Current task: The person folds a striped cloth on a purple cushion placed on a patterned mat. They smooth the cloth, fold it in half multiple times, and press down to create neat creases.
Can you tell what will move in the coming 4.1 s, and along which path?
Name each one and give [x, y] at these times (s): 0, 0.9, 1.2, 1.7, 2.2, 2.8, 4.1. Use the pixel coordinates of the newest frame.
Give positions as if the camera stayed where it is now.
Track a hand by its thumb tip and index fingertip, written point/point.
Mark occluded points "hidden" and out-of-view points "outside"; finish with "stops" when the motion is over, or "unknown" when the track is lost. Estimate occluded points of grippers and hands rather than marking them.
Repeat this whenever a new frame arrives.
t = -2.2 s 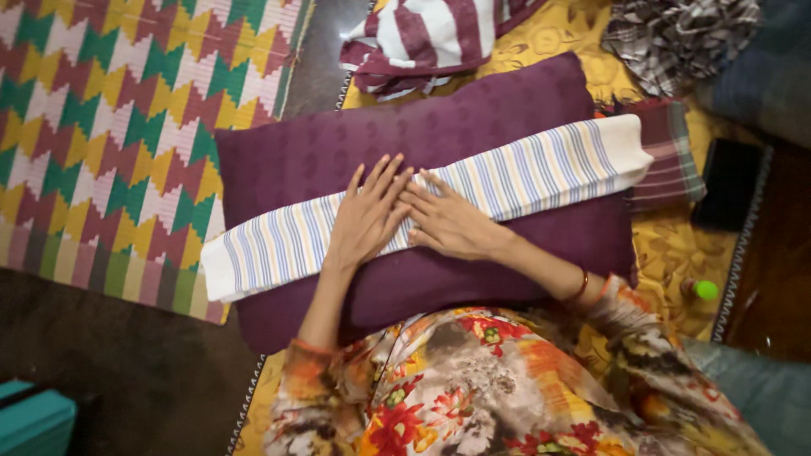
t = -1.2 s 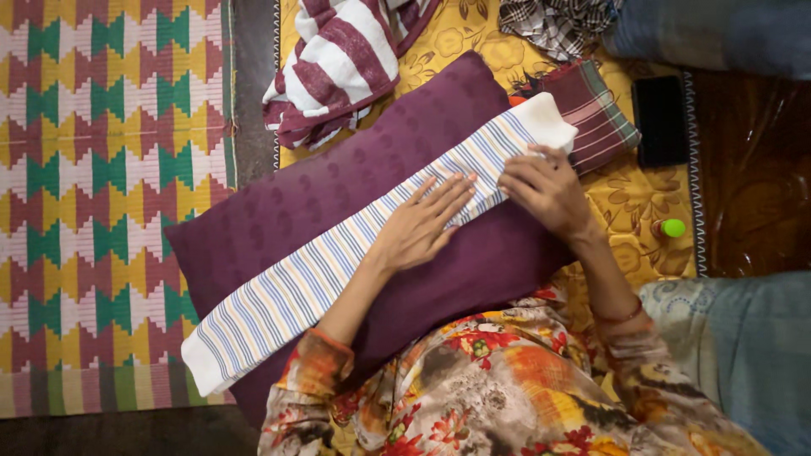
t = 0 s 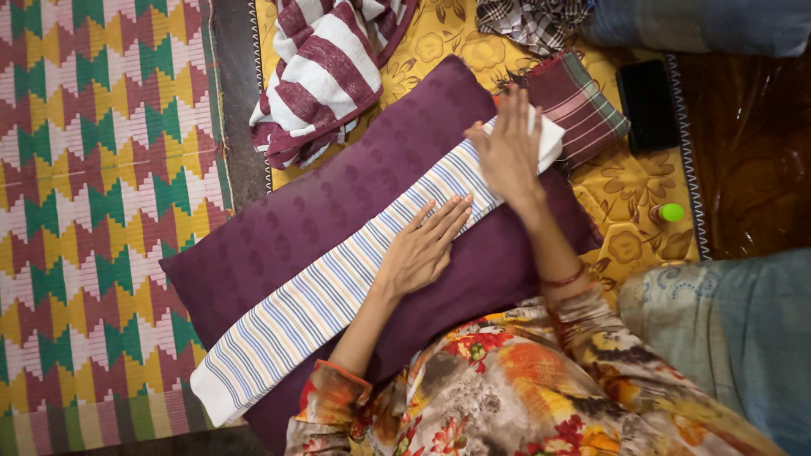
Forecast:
left hand: [446, 249]/[466, 208] [447, 248]/[462, 210] [452, 251]/[463, 213] [445, 255]/[464, 215] [458, 260]/[461, 227] [456, 260]/[464, 217] [457, 257]/[463, 216]
right hand: [470, 127]/[507, 94] [556, 146]/[551, 154] [550, 151]/[555, 150] [367, 228]/[375, 167] [414, 161]/[444, 116] [506, 122]/[528, 105] [546, 149]/[548, 133]

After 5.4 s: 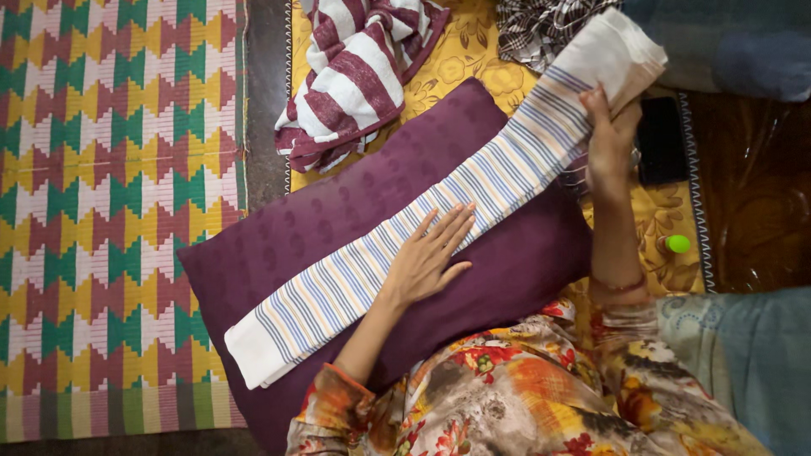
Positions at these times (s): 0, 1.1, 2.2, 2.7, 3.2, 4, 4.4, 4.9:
white cloth with blue stripes: [444, 215] [362, 271] [453, 201] [438, 220] [373, 265] stops
left hand: [471, 266]/[470, 216] [485, 268]/[473, 226] [504, 248]/[499, 195] [542, 230]/[511, 176] [495, 284]/[489, 240] [401, 239]/[397, 216] [423, 227]/[405, 202] [430, 228]/[407, 197]
right hand: [593, 91]/[606, 80] [375, 275]/[345, 252] [611, 73]/[635, 64] [588, 105]/[609, 83] [407, 260]/[379, 239] [411, 284]/[404, 233] [401, 215]/[400, 181] [433, 196]/[438, 161]

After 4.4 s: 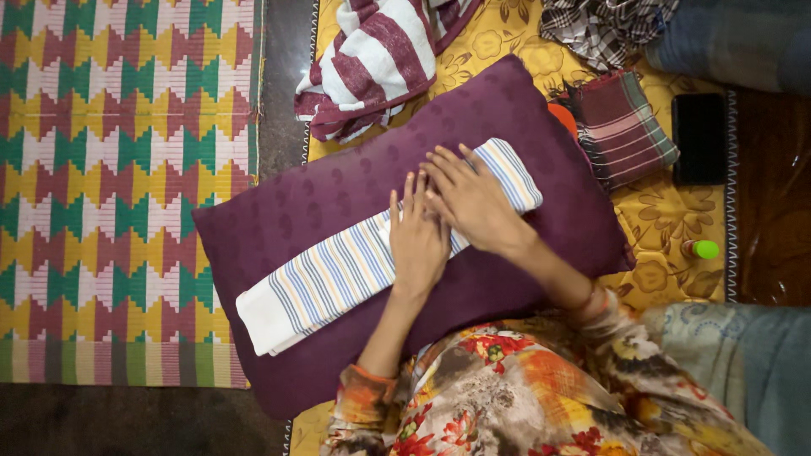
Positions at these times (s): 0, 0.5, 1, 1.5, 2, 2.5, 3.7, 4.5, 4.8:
white cloth with blue stripes: [387, 244] [389, 245] [391, 240] [431, 186] [442, 186] [445, 184] stops
left hand: [446, 212]/[430, 184] [453, 214]/[432, 180] [435, 211]/[401, 189] [458, 152]/[444, 130] [434, 150]/[438, 140] [424, 150]/[430, 144] [441, 161]/[431, 158] [439, 164]/[444, 157] [451, 172]/[456, 150]
right hand: [426, 197]/[428, 162] [460, 181]/[469, 145] [493, 162]/[510, 153] [547, 78]/[568, 72] [488, 140]/[523, 97] [429, 178]/[439, 136] [450, 170]/[470, 124] [562, 132]/[613, 97] [562, 129]/[618, 93]

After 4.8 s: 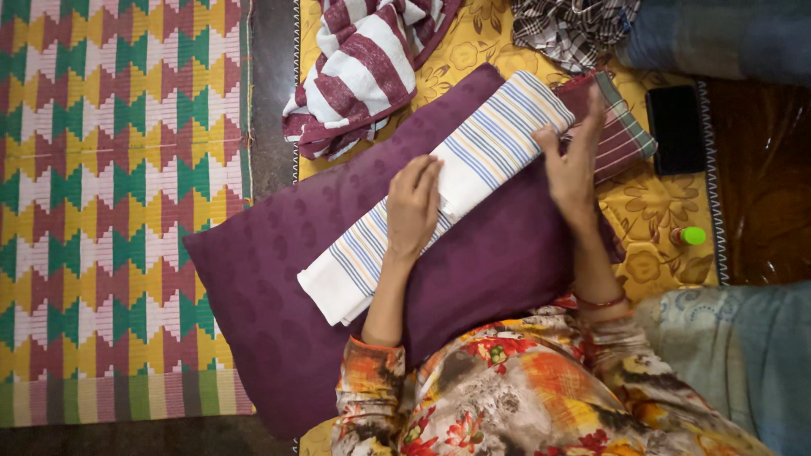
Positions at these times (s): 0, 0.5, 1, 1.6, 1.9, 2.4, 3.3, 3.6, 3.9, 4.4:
white cloth with blue stripes: [435, 196] [423, 194] [408, 197] [408, 201] [410, 201] [423, 199] [426, 201] [424, 197] [421, 195] [385, 215]
left hand: [435, 183]/[437, 161] [420, 214]/[402, 180] [355, 305]/[334, 278] [336, 321]/[331, 314] [365, 256]/[356, 246] [445, 207]/[426, 164] [443, 208]/[422, 167] [443, 206]/[419, 167] [442, 206]/[419, 166] [419, 218]/[393, 177]
right hand: [540, 130]/[591, 90] [433, 154]/[455, 112] [426, 158]/[446, 115] [428, 158]/[447, 118] [432, 158]/[449, 119] [440, 157]/[453, 119] [545, 120]/[553, 99] [482, 161]/[491, 132] [454, 179]/[476, 145] [425, 207]/[438, 166]

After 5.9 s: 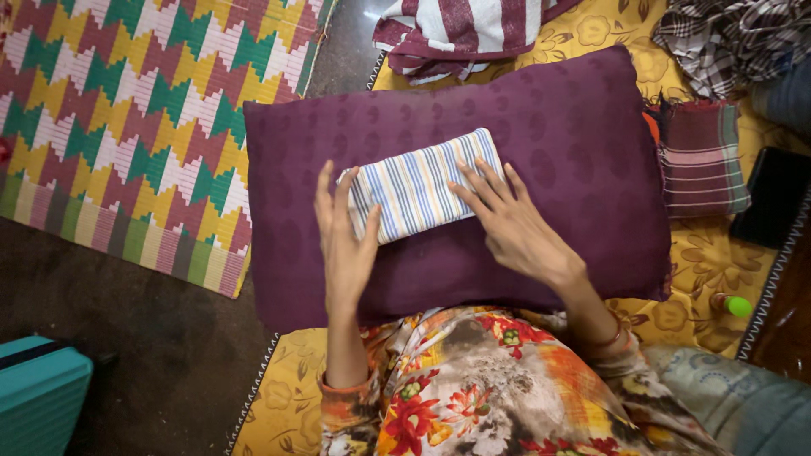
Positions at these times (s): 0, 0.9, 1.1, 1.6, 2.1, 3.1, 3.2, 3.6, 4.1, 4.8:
white cloth with blue stripes: [424, 187] [423, 180] [425, 176] [431, 193] [431, 193] [431, 193] [431, 193] [424, 202] [426, 207] [412, 168]
left hand: [373, 206]/[352, 170] [397, 181]/[373, 156] [388, 182]/[357, 155] [379, 197]/[357, 163] [386, 196]/[362, 169] [389, 201]/[365, 175] [388, 201]/[364, 174] [396, 189]/[365, 172] [384, 229]/[370, 176] [364, 212]/[372, 200]
right hand: [495, 229]/[453, 181] [453, 174]/[469, 127] [470, 169]/[491, 126] [367, 222]/[369, 171] [458, 173]/[471, 131] [405, 202]/[411, 155] [419, 190]/[425, 149] [433, 175]/[448, 146] [460, 200]/[452, 154] [485, 182]/[465, 174]

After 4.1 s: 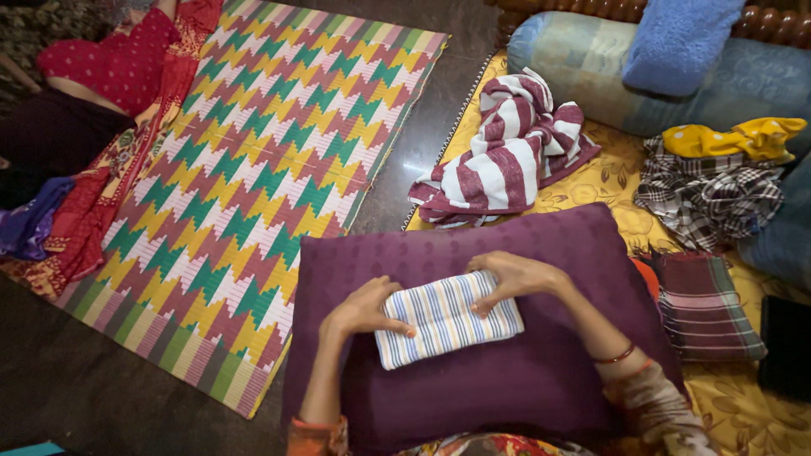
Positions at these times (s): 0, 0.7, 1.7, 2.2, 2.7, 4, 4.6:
white cloth with blue stripes: [447, 318] [437, 285] [437, 281] [434, 280] [442, 280] stops
left hand: [410, 338]/[401, 292] [393, 323]/[402, 312] [447, 264]/[428, 244] [395, 279]/[382, 262] stops
right hand: [477, 314]/[469, 277] [499, 301]/[481, 293] [504, 318]/[480, 299] [467, 300]/[459, 278] [407, 304]/[405, 263] [393, 296]/[398, 259] [463, 260]/[468, 241]

